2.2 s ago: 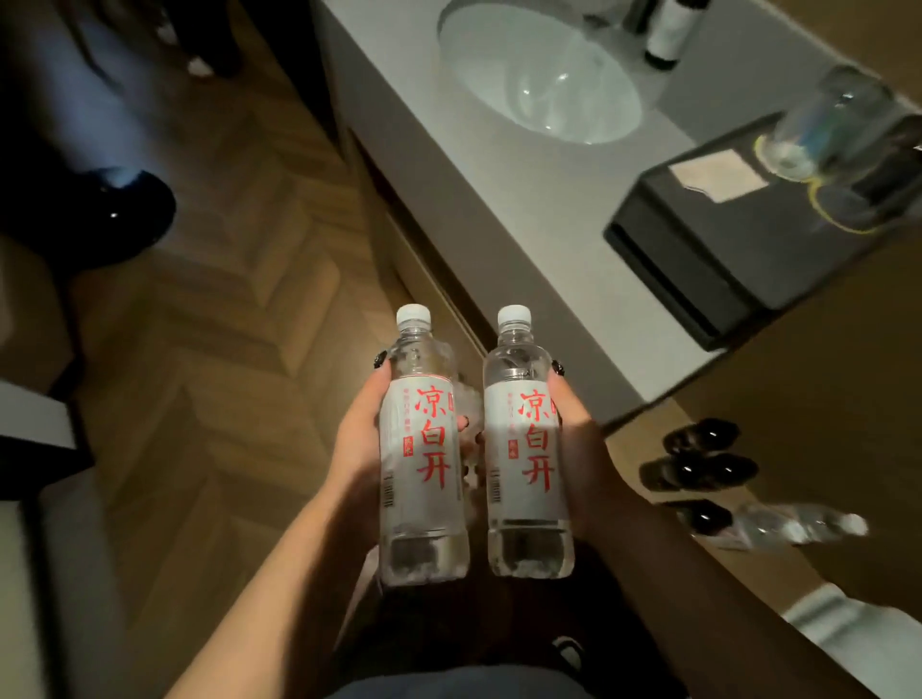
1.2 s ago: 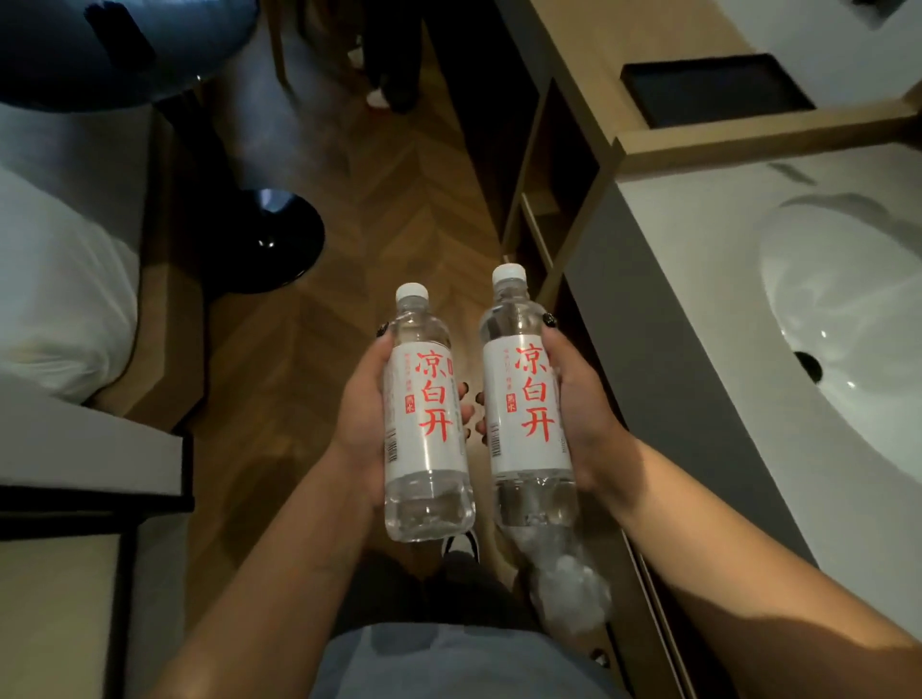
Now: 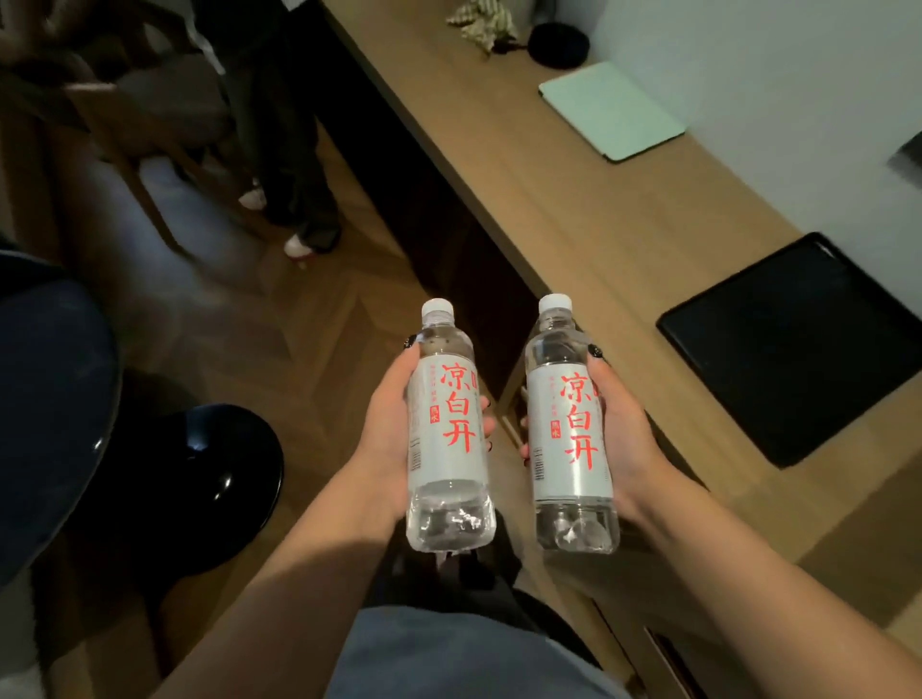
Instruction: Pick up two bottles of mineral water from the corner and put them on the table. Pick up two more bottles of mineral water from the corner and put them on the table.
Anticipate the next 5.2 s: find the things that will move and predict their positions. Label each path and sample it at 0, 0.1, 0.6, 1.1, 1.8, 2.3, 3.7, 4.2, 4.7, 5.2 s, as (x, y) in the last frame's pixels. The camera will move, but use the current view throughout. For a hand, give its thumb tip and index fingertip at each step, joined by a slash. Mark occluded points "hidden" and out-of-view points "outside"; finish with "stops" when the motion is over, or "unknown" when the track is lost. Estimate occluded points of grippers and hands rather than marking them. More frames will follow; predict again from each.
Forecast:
clear water bottle with white and red label: (447, 428) (460, 377) (517, 235) (595, 189) (704, 147) (748, 149) (761, 137) stops
clear water bottle with white and red label: (568, 428) (571, 379) (596, 251) (684, 211) (776, 172) (813, 156) (803, 164) stops
left hand: (440, 348)/(477, 382) (456, 296)/(495, 336) (545, 145)/(560, 196) (637, 106)/(637, 139) (743, 125)/(735, 121) (753, 138)/(762, 130) (813, 86)/(840, 40) (781, 120)/(824, 87) (611, 231)/(718, 188) (547, 593)/(746, 641)
right hand: (579, 357)/(535, 396) (587, 315)/(544, 352) (639, 217)/(601, 220) (727, 176)/(687, 183) (752, 162)/(793, 156) (791, 145)/(832, 146) (816, 138)/(911, 116) (799, 178)/(908, 168) (626, 293)/(754, 332) outside

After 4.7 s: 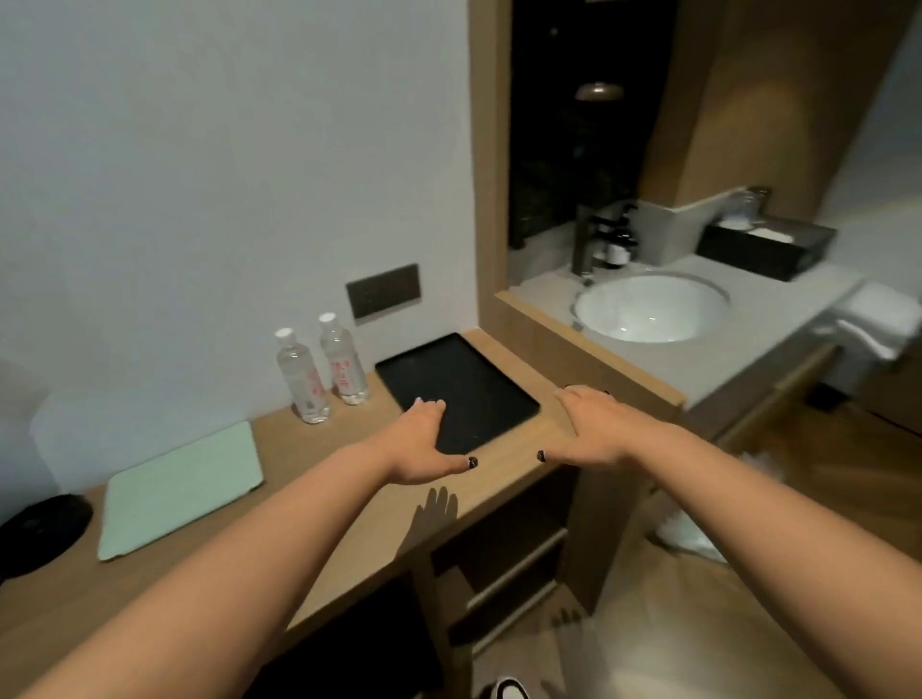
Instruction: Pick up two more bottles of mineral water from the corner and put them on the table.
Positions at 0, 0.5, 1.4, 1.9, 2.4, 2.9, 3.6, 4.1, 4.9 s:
left hand: (477, 456)/(443, 393) (749, 504)/(717, 416) outside outside outside outside/(920, 249) (849, 239)/(843, 238) (813, 260)/(797, 260) (781, 288)/(765, 291)
right hand: (537, 448)/(553, 391) (836, 529)/(863, 469) outside outside outside outside (893, 234)/(877, 234) (844, 259)/(825, 261) (803, 302)/(794, 305)

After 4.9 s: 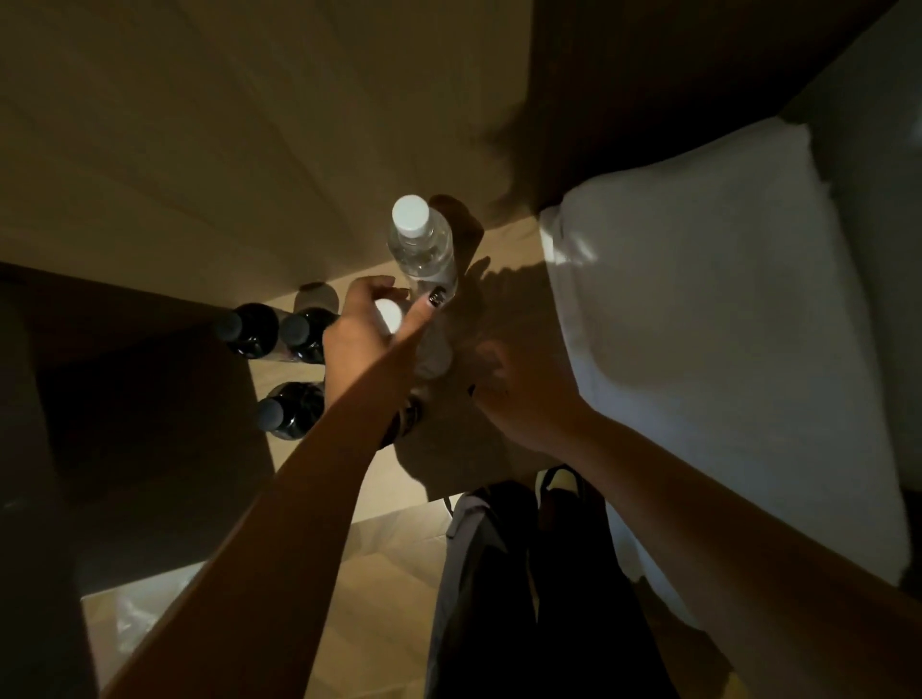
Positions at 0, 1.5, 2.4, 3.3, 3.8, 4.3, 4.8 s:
clear water bottle with white and red label: (409, 340) (567, 347) (584, 383) hidden outside outside outside
clear water bottle with white and red label: (424, 251) (420, 250) (11, 645) hidden hidden hidden hidden
left hand: (426, 297)/(391, 274) (463, 269)/(425, 248) (31, 643)/(147, 441) unknown
right hand: (478, 380)/(471, 360) (531, 361)/(549, 334) (479, 536)/(487, 407) unknown

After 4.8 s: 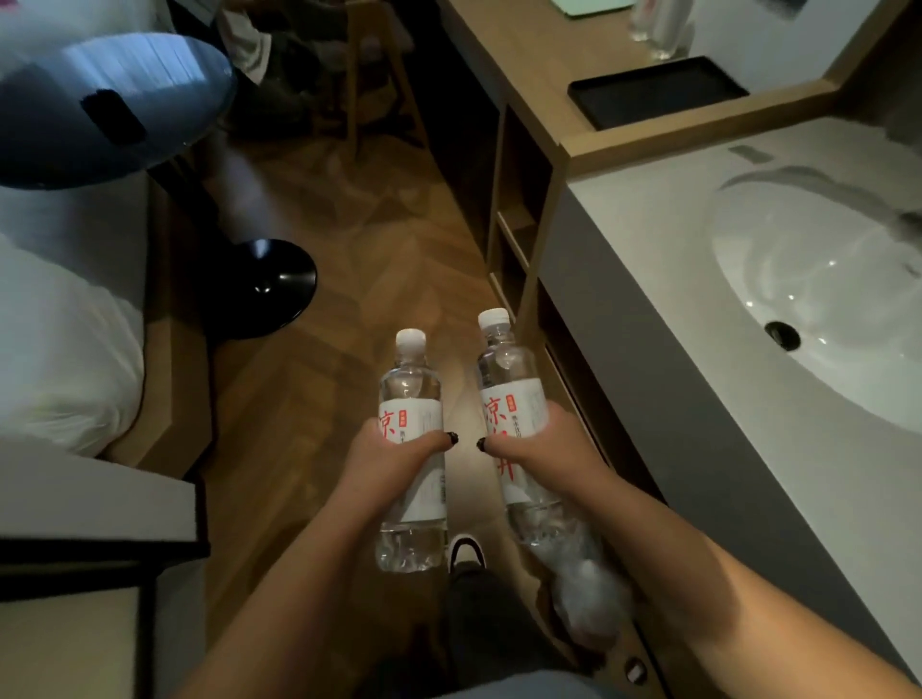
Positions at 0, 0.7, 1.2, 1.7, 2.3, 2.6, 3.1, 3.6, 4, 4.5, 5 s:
clear water bottle with white and red label: (517, 429) (486, 195) (495, 98) (554, 41) (600, 12) (613, 19) (636, 33) (647, 29) (653, 18) (639, 24) (639, 24)
clear water bottle with white and red label: (411, 453) (397, 184) (425, 40) outside outside outside outside outside outside outside outside
left hand: (452, 438)/(414, 427) (426, 197)/(412, 196) (449, 64)/(439, 57) outside outside outside outside outside outside outside outside
right hand: (480, 446)/(500, 419) (450, 174)/(464, 163) (466, 63)/(482, 60) (531, 1)/(543, 6) outside outside outside outside outside outside outside

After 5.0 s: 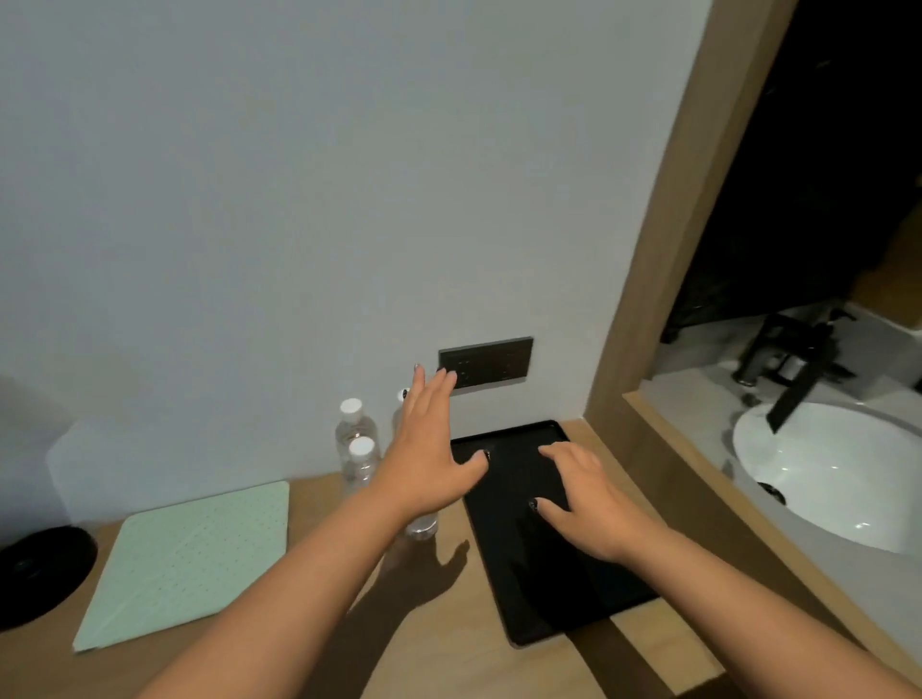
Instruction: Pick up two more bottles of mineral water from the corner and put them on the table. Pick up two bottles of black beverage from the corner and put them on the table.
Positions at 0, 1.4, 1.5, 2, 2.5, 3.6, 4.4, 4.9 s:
left hand: (486, 444)/(453, 363) outside outside outside outside outside outside outside

